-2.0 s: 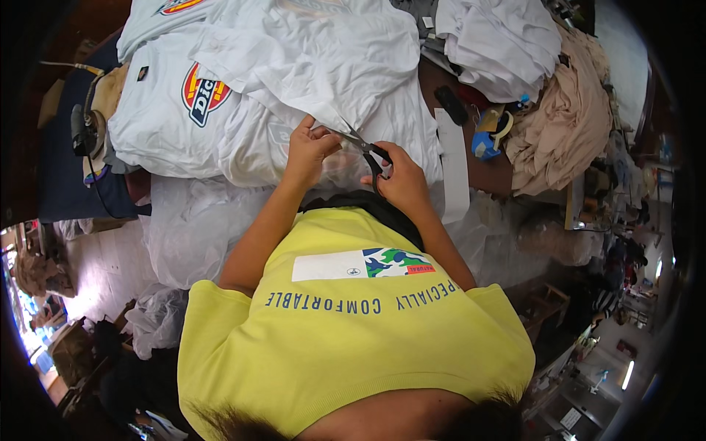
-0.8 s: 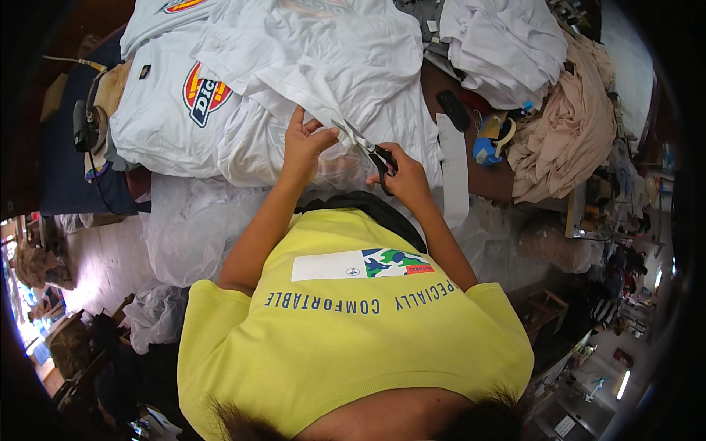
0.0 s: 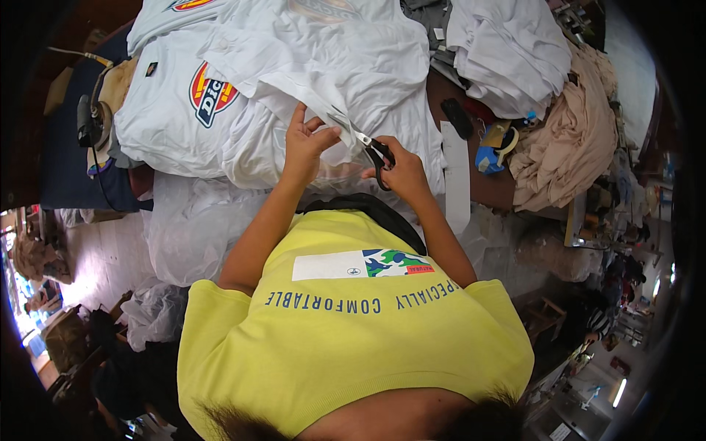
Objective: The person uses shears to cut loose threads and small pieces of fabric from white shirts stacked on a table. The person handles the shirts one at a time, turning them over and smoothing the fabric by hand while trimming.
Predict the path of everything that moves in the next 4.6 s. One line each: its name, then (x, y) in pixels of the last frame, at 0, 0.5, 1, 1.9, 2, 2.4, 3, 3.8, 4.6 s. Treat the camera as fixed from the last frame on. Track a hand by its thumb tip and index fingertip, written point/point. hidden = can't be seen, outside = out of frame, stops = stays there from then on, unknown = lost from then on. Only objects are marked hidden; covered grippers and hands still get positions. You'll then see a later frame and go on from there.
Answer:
black-handled shears: (366, 142) (363, 135) (364, 130) (366, 137) (363, 134) (364, 139) (356, 136) (353, 132) (357, 137)
left hand: (337, 129)/(317, 98) (334, 126)/(313, 93) (333, 121)/(308, 89) (328, 119)/(300, 90) (328, 122)/(300, 93) (324, 118)/(305, 93) (324, 124)/(301, 92) (325, 126)/(294, 88) (328, 126)/(294, 87)
right hand: (363, 174)/(379, 141) (361, 167)/(376, 136) (361, 163)/(378, 132) (363, 169)/(379, 137) (361, 165)/(376, 132) (362, 170)/(376, 142) (354, 171)/(369, 137) (350, 168)/(366, 128) (354, 172)/(369, 135)

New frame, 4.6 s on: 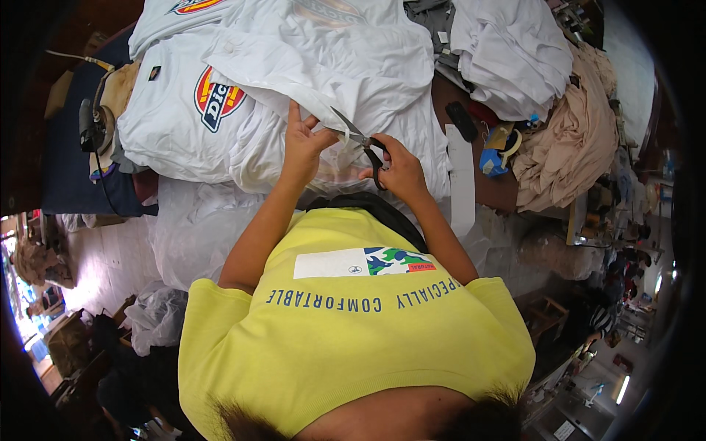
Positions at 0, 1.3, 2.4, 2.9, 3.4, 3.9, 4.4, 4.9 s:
black-handled shears: (365, 141) (361, 138) (356, 127) (356, 124) (353, 124) (349, 121) stops
inside-out white T-shirt: (330, 52) (328, 52) (326, 47) (326, 44) (324, 43) stops
left hand: (337, 131)/(302, 92) (333, 129)/(311, 93) (326, 119)/(299, 84) (323, 114)/(295, 78) (317, 111)/(293, 76) (313, 108)/(283, 72) (309, 99)/(272, 66) (306, 94)/(287, 69)
right hand: (362, 176)/(377, 139) (360, 171)/(374, 140) (353, 161)/(370, 125) (351, 157)/(371, 122) (349, 160)/(368, 123) (347, 153)/(361, 120) (350, 145)/(361, 116) (351, 146)/(360, 120)

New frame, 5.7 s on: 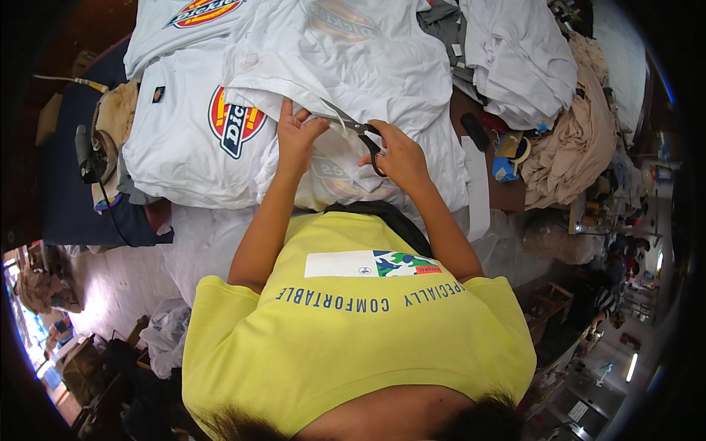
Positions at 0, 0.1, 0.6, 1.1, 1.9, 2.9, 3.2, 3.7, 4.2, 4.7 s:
black-handled shears: (359, 128) (356, 126) (347, 123) (354, 129) (350, 131) (329, 115) (338, 122) (329, 116) (316, 106) (310, 104)
inside-out white T-shirt: (347, 57) (347, 57) (342, 56) (342, 57) (339, 57) (338, 55) (337, 55) stops
left hand: (326, 119)/(301, 88) (327, 120)/(301, 88) (319, 119)/(281, 83) (317, 115)/(279, 80) (312, 117)/(273, 82) (299, 112)/(258, 83) (293, 105)/(260, 80) (292, 106)/(264, 82) (285, 104)/(260, 78) (277, 100)/(249, 75)
right hand: (364, 155)/(374, 123) (362, 154)/(371, 122) (348, 158)/(365, 121) (350, 159)/(366, 130) (349, 159)/(361, 132) (331, 147)/(345, 109) (341, 151)/(351, 123) (333, 148)/(343, 118) (321, 141)/(332, 107) (315, 137)/(327, 104)

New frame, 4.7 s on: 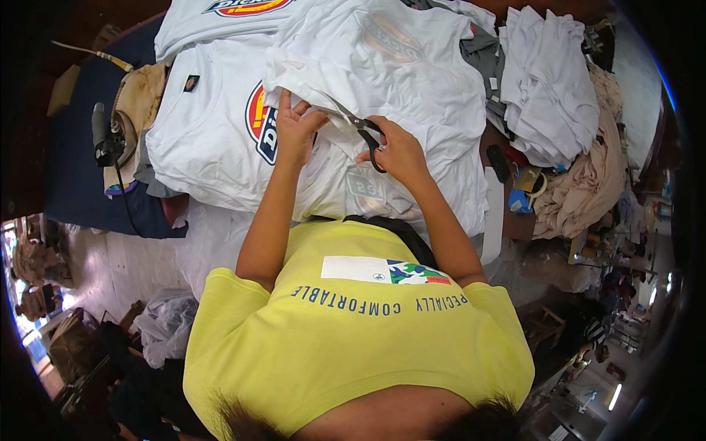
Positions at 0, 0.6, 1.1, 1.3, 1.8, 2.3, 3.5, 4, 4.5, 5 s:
black-handled shears: (356, 121) (351, 119) (351, 118) (345, 117) (340, 112) (338, 110) (334, 110) (333, 103) (355, 108) (421, 174)
left hand: (324, 111)/(295, 80) (319, 111)/(286, 76) (314, 108)/(282, 77) (314, 108)/(283, 77) (309, 105)/(273, 77) (297, 101)/(266, 75) (299, 103)/(268, 76) (303, 104)/(272, 76) (288, 96)/(258, 72) (269, 89)/(271, 87)
right hand: (357, 155)/(372, 123) (350, 149)/(365, 114) (349, 153)/(364, 116) (345, 149)/(360, 114) (339, 146)/(355, 110) (337, 146)/(352, 106) (336, 141)/(349, 106) (334, 133)/(346, 99) (343, 135)/(355, 105) (412, 194)/(430, 174)

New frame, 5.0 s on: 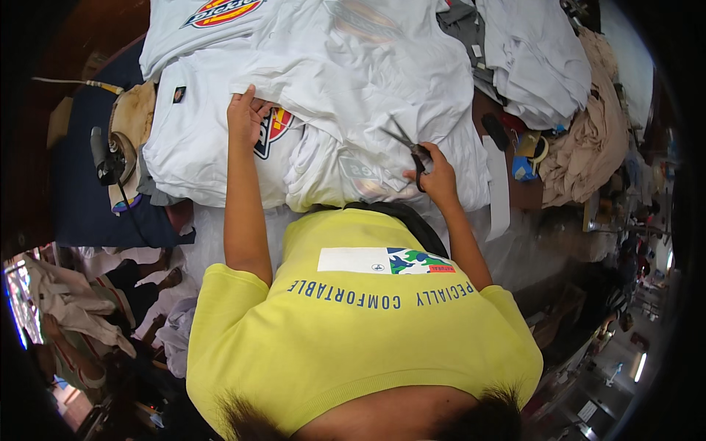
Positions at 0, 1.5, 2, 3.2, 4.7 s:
black-handled shears: (415, 149) (496, 158) (494, 167) stops
inside-out white T-shirt: (362, 64) (382, 110) (380, 113) (376, 112) (353, 117)
small piece of masking tape: hidden hidden hidden (531, 164) (289, 124)
left hand: (252, 87)/(254, 86) (283, 138)/(288, 133) (300, 150)/(296, 141) (277, 136)/(287, 128) (261, 155)/(279, 151)
right hand: (408, 169)/(423, 147) (495, 171)/(501, 158) (538, 158)/(532, 160) (526, 167)/(526, 170) (289, 152)/(291, 129)

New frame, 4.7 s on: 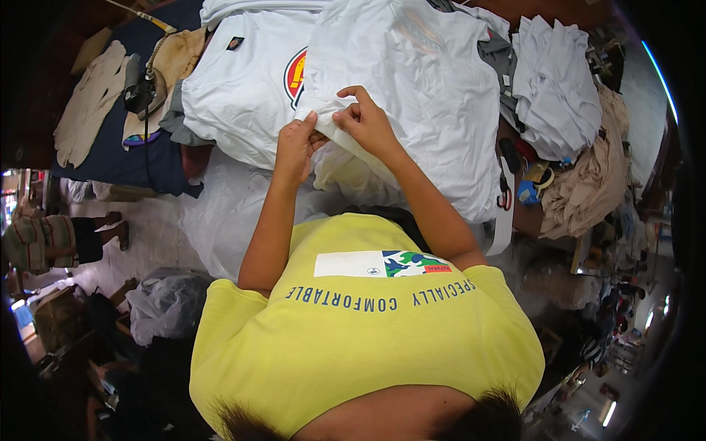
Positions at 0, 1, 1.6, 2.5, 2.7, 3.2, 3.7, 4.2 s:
inside-out white T-shirt: (402, 101) (413, 102) (420, 105) (428, 112) stops
small piece of masking tape: (338, 96) (359, 53) stops
small piece of masking tape: hidden hidden hidden (530, 192) (530, 194) (528, 197) (490, 184) (452, 157)
left hand: (309, 112)/(324, 116) (328, 69)/(330, 70) (379, 109)/(378, 107) (410, 144)/(409, 150) (419, 153)/(412, 158) (415, 160)/(409, 160) (431, 171)/(426, 173) (432, 181)/(426, 179)
right hand: (336, 117)/(342, 99) (490, 161)/(497, 158) (537, 189)/(532, 191) (529, 195)/(526, 195) (529, 195)/(526, 198) (527, 198)/(527, 201) (489, 185)/(489, 185) (448, 180)/(453, 158)

